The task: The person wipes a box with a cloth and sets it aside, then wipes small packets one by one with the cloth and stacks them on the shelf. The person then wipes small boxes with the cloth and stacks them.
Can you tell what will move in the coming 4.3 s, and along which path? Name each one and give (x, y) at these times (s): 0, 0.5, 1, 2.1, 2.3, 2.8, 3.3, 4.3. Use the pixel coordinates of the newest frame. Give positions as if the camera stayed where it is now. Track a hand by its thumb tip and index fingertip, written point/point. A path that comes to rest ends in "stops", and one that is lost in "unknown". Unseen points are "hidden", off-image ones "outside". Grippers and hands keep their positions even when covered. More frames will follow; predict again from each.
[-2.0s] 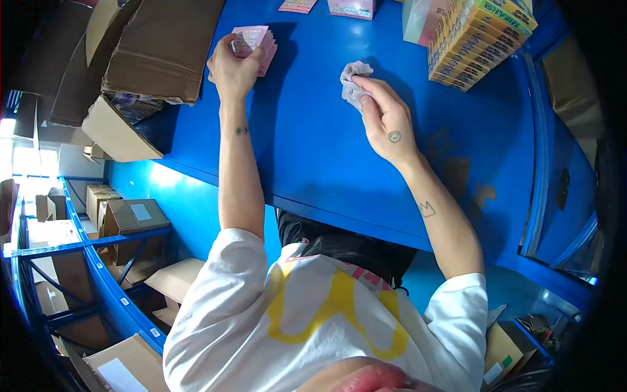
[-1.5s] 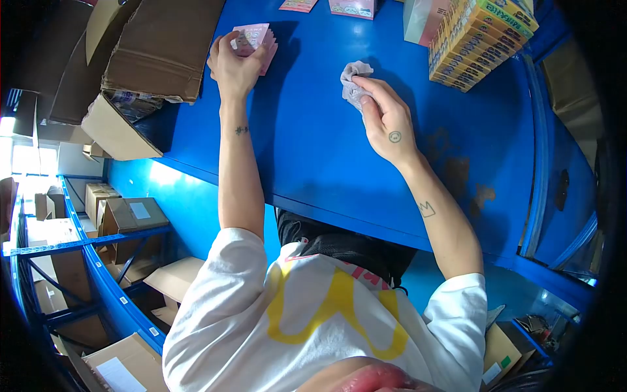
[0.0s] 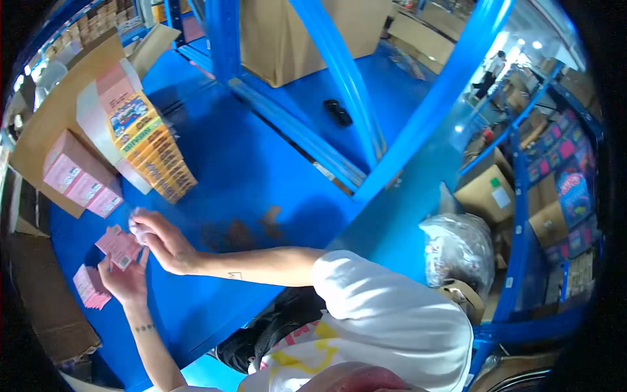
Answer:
pale lilac cloth: (140, 232) (116, 241) (124, 234) (122, 243) (121, 233) (158, 232) (176, 266) (150, 265)
flat pink packet: (119, 246) (140, 264) (137, 264) (139, 264) (137, 257) (136, 253) (143, 246) (81, 281)
left hand: (108, 254)/(111, 231) (130, 260)/(132, 239) (128, 261)/(133, 239) (123, 259)/(134, 241) (122, 260)/(132, 242) (124, 256)/(130, 245) (150, 255)/(132, 249) (89, 280)/(75, 282)
right hand: (146, 242)/(134, 224) (141, 261)/(122, 250) (148, 265)/(126, 253) (146, 258)/(126, 252) (143, 262)/(124, 257) (155, 230)/(144, 223) (154, 245)/(144, 242) (148, 258)/(139, 254)

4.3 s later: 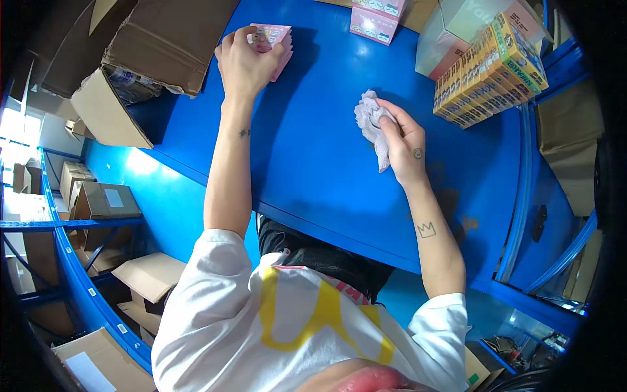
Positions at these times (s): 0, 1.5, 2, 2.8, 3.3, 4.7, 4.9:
flat pink packet: (268, 37) (270, 37) (268, 38) (268, 40) (268, 40) (309, 7) outside
stack of pink packets: (278, 59) (278, 59) (278, 59) (278, 59) (278, 59) (309, 22) (319, 12)
left hand: (278, 47)/(253, 31) (282, 47)/(254, 30) (279, 48)/(253, 30) (268, 29)/(216, 16) (272, 70)/(203, 55) (320, 46)/(275, 14) (329, 36)/(287, 5)

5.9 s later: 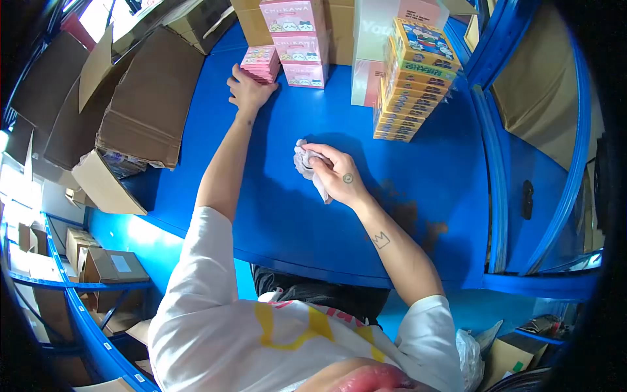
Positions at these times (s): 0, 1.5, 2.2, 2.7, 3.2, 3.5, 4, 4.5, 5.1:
pale lilac cloth: (309, 166) (306, 181) (305, 179) (307, 180) (306, 179) (352, 153) (282, 187) (286, 166) (330, 138)
small pink cartoon box: (291, 15) (291, 15) (291, 15) (291, 15) (272, 9) (289, 137) (326, 167) (323, 176) (300, 152)
left hand: (274, 85)/(237, 68) (67, 157)/(46, 148) (171, 320)/(63, 326) (284, 33)/(229, 6) (291, 24)/(233, 3) (284, 173)/(266, 108) (310, 211)/(308, 148) (312, 213)/(311, 149) (295, 169)/(279, 133)
right hand: (312, 162)/(303, 149) (309, 177)/(300, 161) (308, 177)/(299, 161) (310, 179)/(301, 163) (309, 189)/(300, 167) (357, 149)/(359, 132) (310, 206)/(289, 186) (315, 180)/(298, 165) (335, 138)/(330, 115)

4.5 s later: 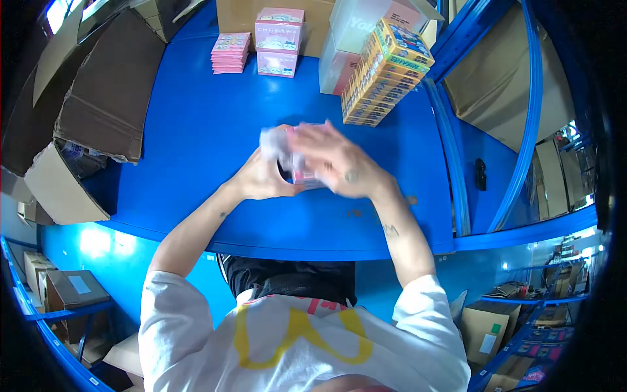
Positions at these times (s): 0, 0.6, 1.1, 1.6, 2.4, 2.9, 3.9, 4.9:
pale lilac cloth: (278, 146) (319, 119) (306, 124) (310, 118) (316, 110) (289, 128) (323, 117) (270, 179)
small pink cartoon box: (308, 157) (284, 134) (275, 127) (299, 144) (299, 153) (255, 118) (280, 126) (262, 132)
left hand: (301, 193)/(297, 131) (285, 149)/(260, 117) (287, 152)/(250, 104) (303, 167)/(259, 111) (308, 190)/(288, 115) (279, 141)/(240, 103) (270, 131)/(268, 116) (249, 147)/(259, 123)
right hand: (308, 159)/(291, 144) (325, 119)/(318, 98) (314, 129)/(301, 110) (313, 135)/(294, 121) (340, 118)/(321, 106) (297, 158)/(291, 121) (313, 138)/(317, 108) (278, 171)/(275, 151)

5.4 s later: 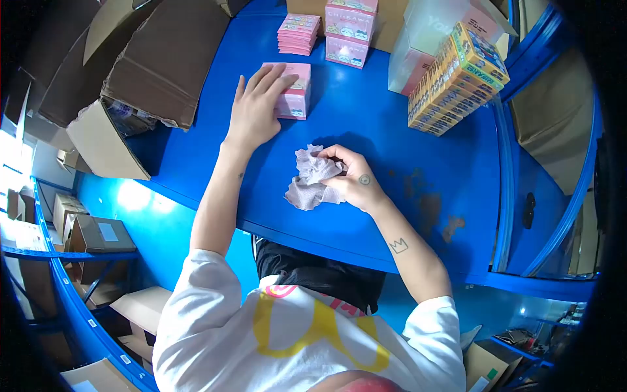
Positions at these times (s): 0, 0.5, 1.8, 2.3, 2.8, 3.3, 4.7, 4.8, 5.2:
pale lilac cloth: (312, 178) (315, 178) (334, 196) (408, 134) (317, 125) (321, 130) (346, 170) (367, 167) (389, 145)
small pink cartoon box: (288, 90) (295, 57) stops
small pink cartoon box: (351, 18) (351, 18) (348, 36) (349, 127) (367, 124) (362, 123) (353, 119) (358, 126) (352, 106)
left hand: (272, 106)/(289, 81) (280, 72)/(296, 48) (367, 57)/(314, 14) (346, 151)/(321, 89) (335, 169)/(338, 117) (336, 166)/(337, 118) (348, 154)/(333, 96) (348, 160)/(338, 100) (342, 141)/(314, 79)
right hand: (321, 182)/(314, 160) (322, 179)/(314, 160) (346, 181)/(322, 173) (427, 138)/(416, 104) (334, 144)/(320, 126) (344, 148)/(329, 137) (395, 124)/(373, 110) (402, 119)/(380, 108) (397, 120)/(392, 109)

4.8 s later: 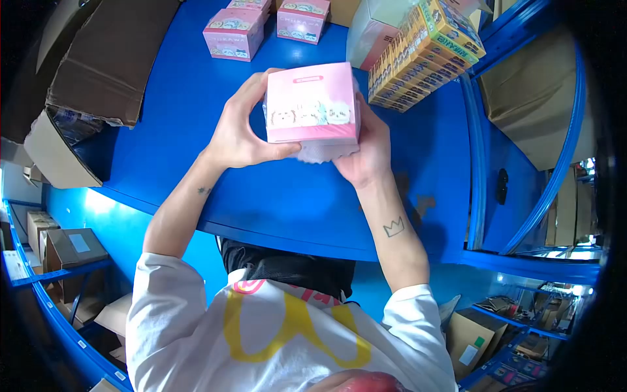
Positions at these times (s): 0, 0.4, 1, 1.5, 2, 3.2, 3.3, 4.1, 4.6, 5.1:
pale lilac cloth: (323, 151) (348, 125) (341, 128) (327, 123) (358, 179) (314, 151) stops
small pink cartoon box: (311, 105) (302, 83) (303, 131) (292, 104) (315, 178) outside outside (234, 0) stops
left hand: (300, 145)/(286, 77) (291, 124)/(258, 57) (291, 169)/(273, 66) (267, 112)/(273, 72) (302, 214)/(325, 127) (250, 14)/outside (250, 16)/outside (253, 24)/outside (254, 33)/(196, 11) (252, 32)/(195, 17)
right hand: (361, 95)/(335, 84) (356, 96)/(350, 84) (345, 106)/(323, 84) (344, 110)/(328, 86) (336, 134)/(323, 98) (320, 116)/(305, 122) (319, 114)/(300, 123) (321, 118)/(298, 126) (320, 121)/(299, 127) (319, 117)/(303, 123)

